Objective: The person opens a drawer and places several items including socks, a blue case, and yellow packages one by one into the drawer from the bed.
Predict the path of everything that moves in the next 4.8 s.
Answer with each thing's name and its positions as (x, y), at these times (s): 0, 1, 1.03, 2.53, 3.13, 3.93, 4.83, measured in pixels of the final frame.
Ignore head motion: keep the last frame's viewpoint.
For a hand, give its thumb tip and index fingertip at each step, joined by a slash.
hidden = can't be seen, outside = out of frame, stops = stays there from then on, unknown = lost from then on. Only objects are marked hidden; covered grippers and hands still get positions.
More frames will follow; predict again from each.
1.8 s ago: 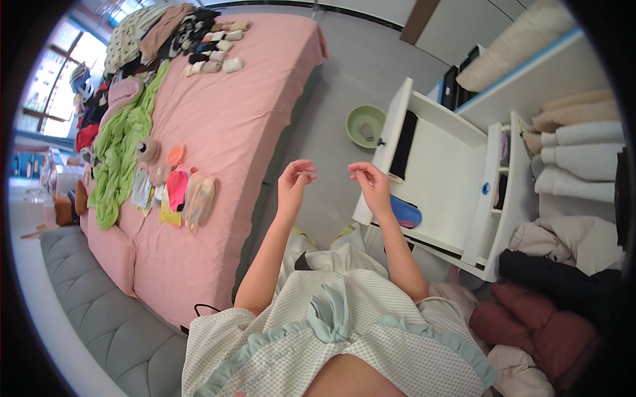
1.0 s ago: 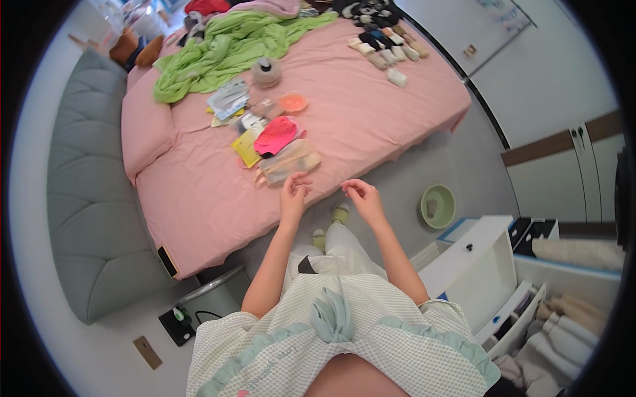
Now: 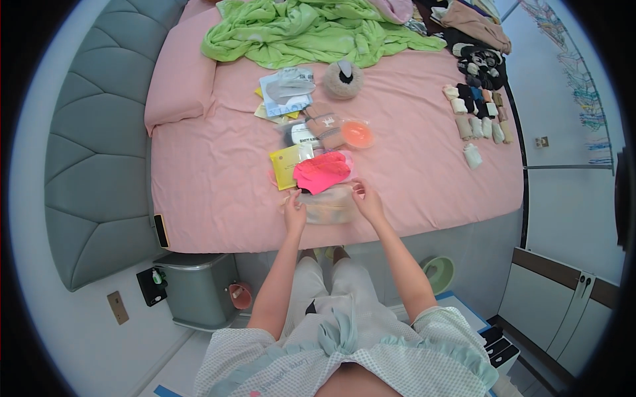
bright pink socks: (322, 171) (321, 169) (321, 170) (350, 252) (394, 346) (411, 379) (394, 374)
left hand: (304, 203)/(301, 192) (298, 176)/(295, 177) (299, 176)/(296, 177) (312, 237)/(330, 223) (379, 325)/(390, 312) (414, 361)/(420, 360) (400, 364)/(402, 365)
right hand: (354, 193)/(355, 182) (344, 164)/(348, 158) (344, 165)/(348, 159) (393, 252)/(397, 240) (416, 353)/(424, 342) (410, 390)/(421, 382) (391, 378)/(396, 373)

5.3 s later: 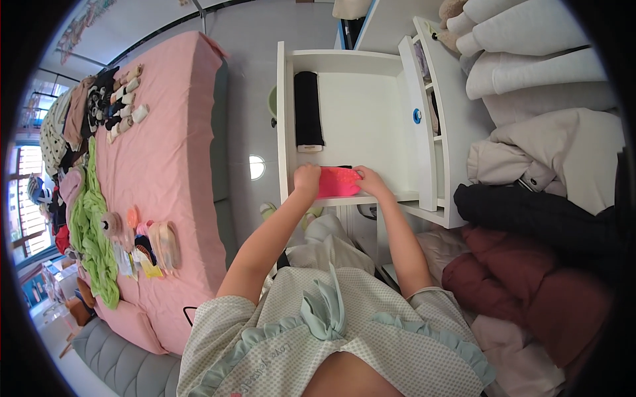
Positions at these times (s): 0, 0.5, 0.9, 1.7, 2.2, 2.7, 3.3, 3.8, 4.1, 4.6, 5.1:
left hand: (312, 179)/(314, 173) (317, 190)/(320, 185) (315, 191)/(317, 189) (233, 190)/(238, 180) (160, 252)/(158, 244) (159, 286)/(155, 280) (165, 267)/(162, 264) (168, 261)/(169, 263) (167, 257)/(169, 259) (161, 254)/(162, 257) (160, 259)/(161, 261)
right hand: (356, 182)/(354, 171) (351, 185)/(347, 176) (351, 183)/(347, 175) (264, 177)/(257, 171) (178, 235)/(173, 231) (155, 259)/(154, 258) (146, 239)/(145, 238) (145, 240)/(140, 236) (147, 239)/(143, 235) (146, 233)/(146, 230) (150, 232)/(149, 228)

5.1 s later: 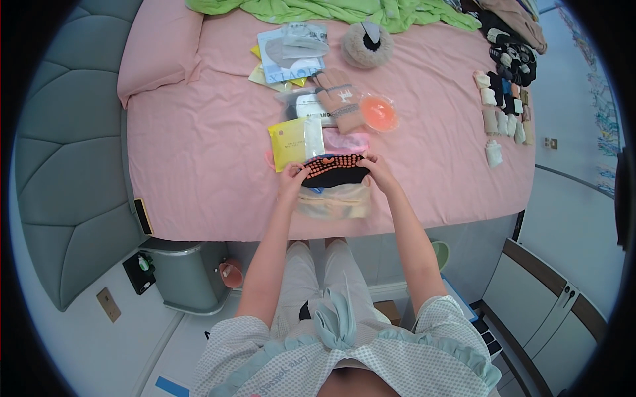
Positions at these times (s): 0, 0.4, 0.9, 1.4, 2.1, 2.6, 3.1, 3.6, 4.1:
sock stack topped by black socks with orange dots: (335, 171) (337, 178) (347, 192) (367, 233) (405, 306) (402, 352) (396, 373) (394, 367) (386, 358)
left hand: (308, 170)/(302, 168) (315, 182)/(312, 175) (322, 188)/(325, 183) (337, 219)/(346, 202) (397, 284)/(411, 270) (413, 338)/(425, 330) (404, 364)/(409, 364) (398, 365)/(404, 366) (392, 352)/(393, 352)
right hand: (357, 162)/(364, 164) (361, 162)/(370, 166) (377, 178)/(374, 168) (395, 234)/(396, 230) (417, 324)/(426, 317) (395, 363)/(404, 360) (391, 380)/(399, 377) (388, 372)/(395, 370) (385, 364)/(391, 361)

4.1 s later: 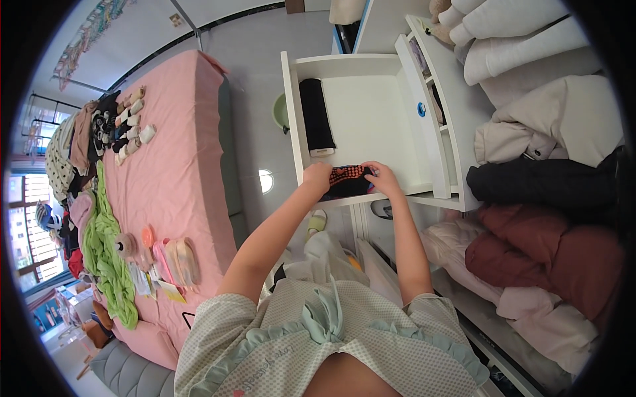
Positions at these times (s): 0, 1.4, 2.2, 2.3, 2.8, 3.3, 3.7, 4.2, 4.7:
left hand: (324, 181)/(328, 177) (336, 196)/(343, 193) (239, 217)/(241, 204) (227, 224)/(227, 212) (182, 261)/(178, 252) (176, 286)/(171, 279) (184, 290)/(180, 286) (190, 287)/(189, 287) (192, 294)/(195, 296)
right hand: (367, 176)/(365, 165) (358, 186)/(359, 178) (272, 178)/(268, 174) (251, 191)/(247, 187) (196, 240)/(193, 236) (175, 272)/(174, 270) (173, 275)/(174, 275) (177, 276)/(177, 276) (180, 283)/(175, 278)

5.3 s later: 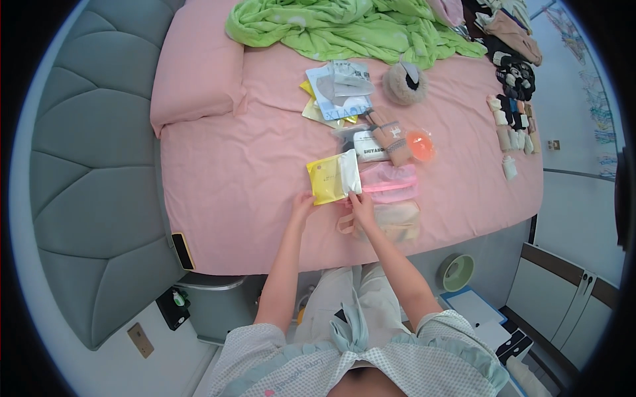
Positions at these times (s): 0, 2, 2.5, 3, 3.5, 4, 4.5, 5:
yellow and white package: (334, 177) (473, 354) (477, 356) (474, 365) (475, 350) (476, 335) (477, 338) (482, 349)
left hand: (314, 197)/(314, 195) (473, 349)/(473, 343) (474, 345)/(478, 341) (472, 359)/(485, 353) (464, 351)/(475, 346) (461, 343)/(471, 337) (459, 344)/(466, 338) (471, 359)/(476, 355)
right hand: (350, 193)/(347, 195) (457, 363)/(459, 357) (462, 367)/(464, 363) (456, 371)/(458, 367) (463, 355)/(465, 352) (463, 342)/(464, 338) (461, 344)/(471, 342) (468, 354)/(473, 350)

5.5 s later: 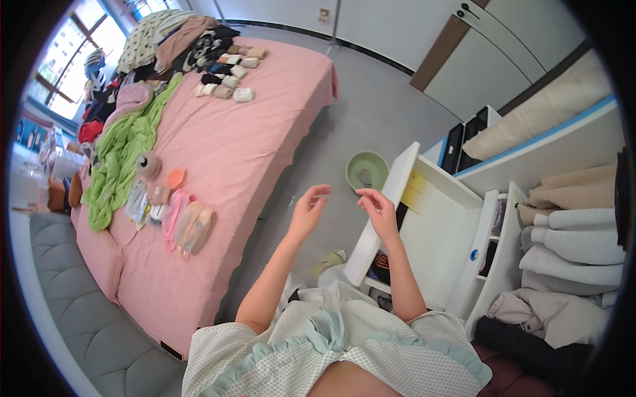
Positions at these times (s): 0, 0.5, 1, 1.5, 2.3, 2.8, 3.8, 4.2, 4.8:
yellow and white package: hidden hidden (142, 222) (142, 222) (142, 222) (142, 222) (147, 225) (142, 221) (136, 203)
left hand: (324, 202)/(329, 190) (210, 232)/(212, 221) (178, 253)/(177, 245) (158, 238)/(157, 232) (153, 239)/(153, 234) (154, 230)/(155, 227) (150, 230)/(153, 230) (145, 231)/(147, 230) (137, 213)/(138, 208)
right hand: (365, 199)/(359, 193) (226, 234)/(220, 232) (189, 242)/(184, 242) (173, 208)/(171, 209) (160, 220)/(158, 221) (156, 212)/(156, 210) (156, 227)/(156, 230) (156, 198)/(160, 198) (152, 195)/(154, 193)

